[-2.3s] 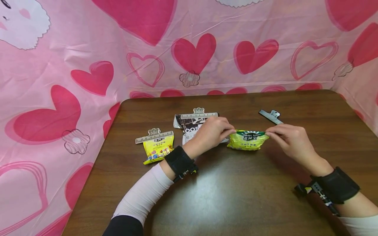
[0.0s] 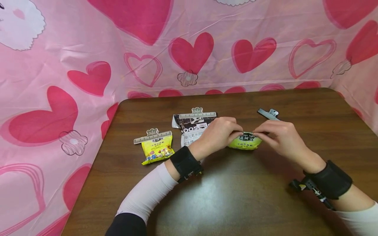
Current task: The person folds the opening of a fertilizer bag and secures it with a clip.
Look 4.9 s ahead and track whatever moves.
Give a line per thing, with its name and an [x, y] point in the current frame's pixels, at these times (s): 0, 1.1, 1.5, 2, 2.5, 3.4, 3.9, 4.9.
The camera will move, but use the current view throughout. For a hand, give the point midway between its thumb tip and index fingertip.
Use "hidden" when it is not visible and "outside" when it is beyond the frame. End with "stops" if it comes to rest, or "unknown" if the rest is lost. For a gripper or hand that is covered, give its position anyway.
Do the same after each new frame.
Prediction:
left hand: [242, 134] [240, 135] [236, 133] [232, 134] stops
right hand: [253, 136] [252, 137] [258, 138] [262, 141] [264, 139] [277, 115] [274, 110] [272, 112]

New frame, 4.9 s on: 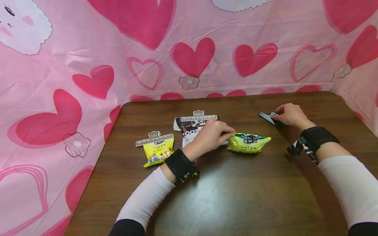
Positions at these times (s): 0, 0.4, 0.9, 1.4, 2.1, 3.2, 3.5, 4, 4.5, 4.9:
black bag clip: [270, 119] [271, 119] [272, 120] [272, 120] [269, 117] [262, 129] [258, 130] [256, 132] [256, 132] [253, 134]
right hand: [273, 115] [273, 116] [274, 115] [273, 114] [270, 111] [262, 126] [259, 127] [256, 130] [255, 129] [253, 130]

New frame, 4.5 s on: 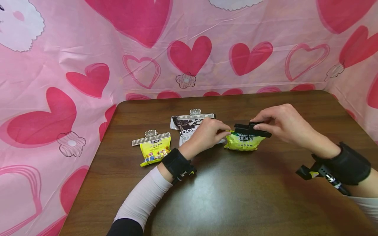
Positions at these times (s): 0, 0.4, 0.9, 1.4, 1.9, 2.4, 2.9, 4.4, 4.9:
black bag clip: [253, 130] [250, 132] [248, 133] [248, 133] [246, 134] [246, 134] [246, 134] [247, 133] [249, 132]
right hand: [252, 127] [249, 128] [247, 129] [246, 130] [244, 131] [244, 131] [243, 132] [255, 138] [258, 137]

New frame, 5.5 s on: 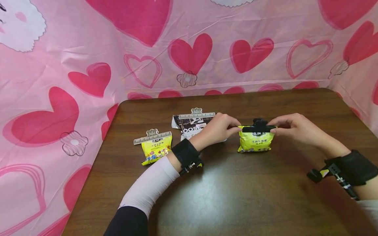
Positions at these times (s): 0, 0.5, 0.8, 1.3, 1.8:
black bag clip: [259, 127] [258, 121] [255, 120] [252, 120] hidden
right hand: [269, 130] [268, 123] [266, 121] [262, 121] unknown

